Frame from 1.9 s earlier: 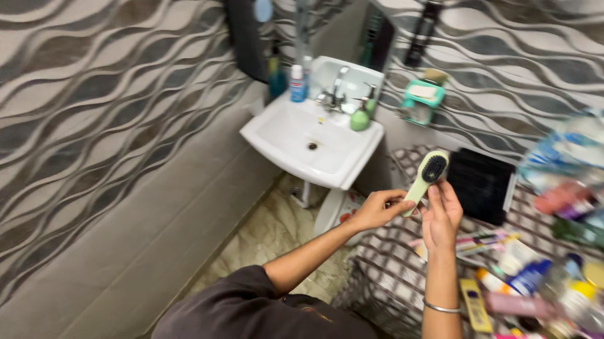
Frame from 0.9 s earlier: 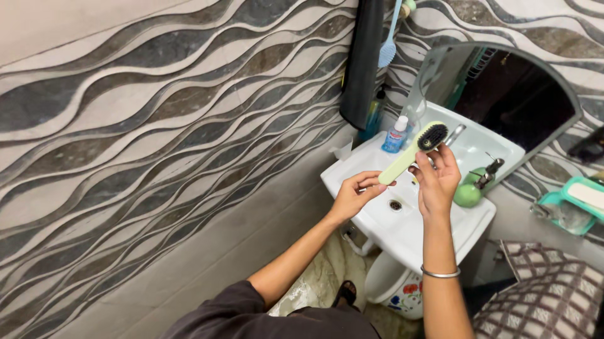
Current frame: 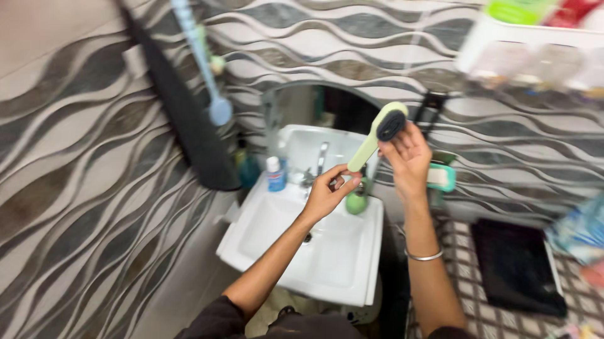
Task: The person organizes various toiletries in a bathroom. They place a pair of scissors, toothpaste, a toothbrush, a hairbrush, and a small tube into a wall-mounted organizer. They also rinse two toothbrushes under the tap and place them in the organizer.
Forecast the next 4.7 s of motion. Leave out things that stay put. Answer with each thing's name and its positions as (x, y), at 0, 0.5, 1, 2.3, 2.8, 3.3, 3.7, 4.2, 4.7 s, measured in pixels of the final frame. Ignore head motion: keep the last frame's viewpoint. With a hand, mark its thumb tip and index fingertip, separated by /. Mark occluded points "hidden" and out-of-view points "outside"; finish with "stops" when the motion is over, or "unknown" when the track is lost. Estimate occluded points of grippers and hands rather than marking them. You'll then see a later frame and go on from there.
light green brush with black bristles: (377, 137) outside hidden hidden hidden hidden hidden hidden hidden
left hand: (358, 182)/(356, 171) (434, 184)/(443, 161) (453, 186)/(463, 167) (440, 191)/(447, 174) (431, 221)/(442, 207) (435, 325)/(455, 309) outside outside outside
right hand: (382, 143)/(395, 119) outside unknown

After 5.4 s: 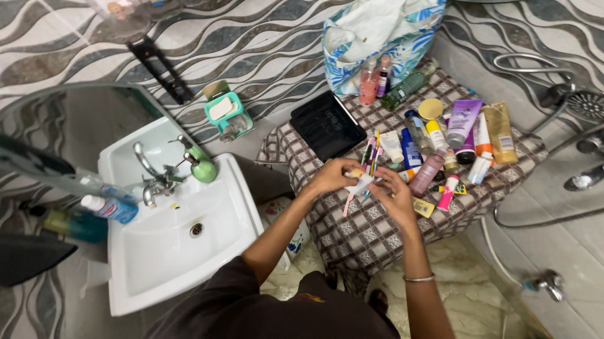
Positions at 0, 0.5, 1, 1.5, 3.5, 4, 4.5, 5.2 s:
small white Nivea sachet: (361, 184) (391, 165) (383, 165) (301, 153) hidden hidden hidden hidden
left hand: (356, 183)/(362, 172) (392, 176)/(390, 148) (384, 178)/(375, 157) (300, 159)/(291, 144) (156, 23)/outside (151, 30)/outside (173, 58)/(147, 29) (291, 176)/(291, 196)
right hand: (371, 188)/(379, 170) (398, 173)/(397, 166) (392, 172)/(391, 165) (313, 150)/(314, 140) unknown

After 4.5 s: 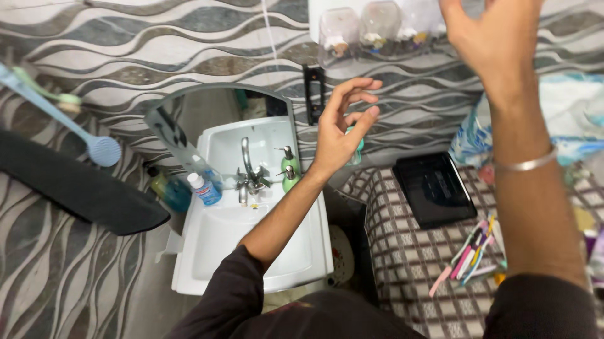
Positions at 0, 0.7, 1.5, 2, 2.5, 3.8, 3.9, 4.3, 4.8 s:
pink folding razor: (441, 281) (443, 278) (445, 276) outside outside outside outside (463, 308) (382, 246)
left hand: (376, 114)/(368, 83) (410, 248)/(400, 267) (441, 292)/(436, 269) outside/(516, 330) outside outside outside (464, 336)/(458, 314) (384, 261)/(373, 238)
right hand: (451, 9)/(477, 14) (466, 278)/(445, 306) outside outside outside outside outside (465, 313)/(462, 306) (392, 248)/(390, 240)

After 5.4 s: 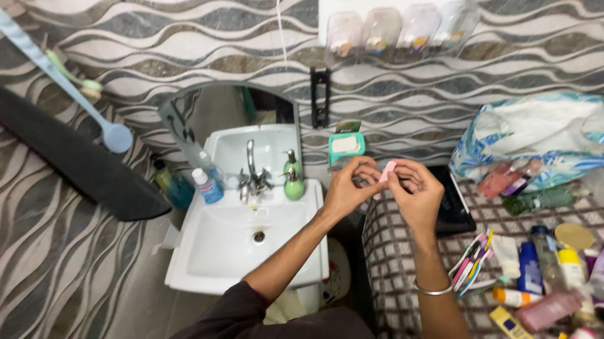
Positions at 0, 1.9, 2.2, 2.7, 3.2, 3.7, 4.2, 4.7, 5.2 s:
left hand: (386, 185)/(376, 165) (356, 136)/(349, 122) (352, 144)/(348, 134) (358, 173)/(365, 163) (362, 270)/(388, 248) outside outside outside (462, 315)/(464, 303)

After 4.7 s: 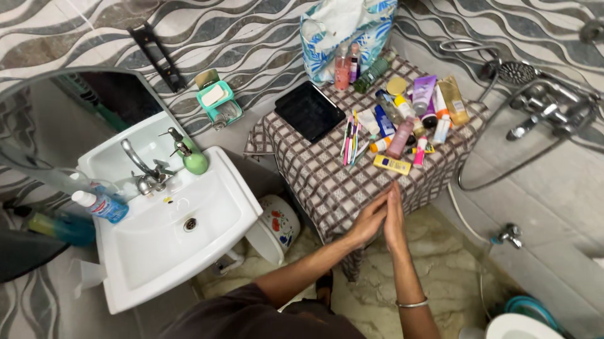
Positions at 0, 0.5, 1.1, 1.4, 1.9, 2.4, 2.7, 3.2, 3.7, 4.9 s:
thin green-handled makeup brush: (343, 143) (343, 143) (366, 149) (365, 133) (361, 117) (364, 117) (360, 117) (365, 114) (376, 109) (336, 126)
left hand: (389, 206)/(393, 193) (361, 168)/(359, 161) (367, 157)/(361, 154) (373, 140)/(370, 136) (364, 126)/(363, 117) (365, 123)/(364, 112) (363, 122)/(361, 111) (367, 120)/(367, 112) (379, 118)/(378, 112) (332, 133)/(339, 145)
right hand: (395, 195)/(394, 183) (392, 164)/(393, 159) (393, 142)/(389, 139) (391, 116)/(388, 101) (388, 85)/(374, 82) (388, 85)/(377, 81) (387, 91)/(378, 89) (386, 93)/(382, 88) (398, 84)/(393, 79) (358, 108)/(351, 98)

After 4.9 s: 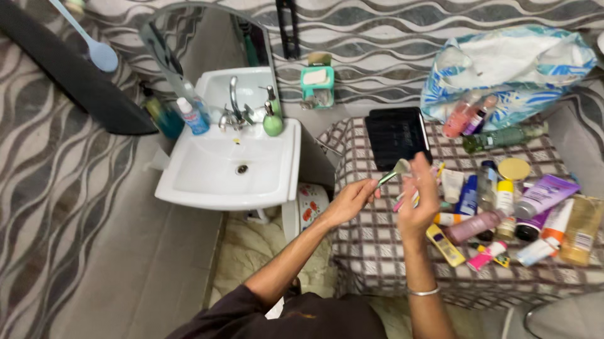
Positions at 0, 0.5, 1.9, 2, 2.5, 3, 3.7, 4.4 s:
thin green-handled makeup brush: (389, 176) (330, 167) (231, 120) (228, 127) (226, 143) (230, 142) (220, 144) (219, 140)
chrome tap handle: (246, 118) (246, 118) (246, 118) (246, 118) (247, 101) stops
left hand: (375, 181)/(377, 196) (316, 171)/(319, 188) (234, 126)/(233, 120) (231, 126)/(232, 124) (230, 132)/(229, 127) (230, 126)/(236, 126) stops
right hand: (412, 177)/(413, 161) (357, 149)/(351, 131) (248, 116)/(247, 101) (241, 113)/(242, 98) (243, 103)/(242, 92) stops

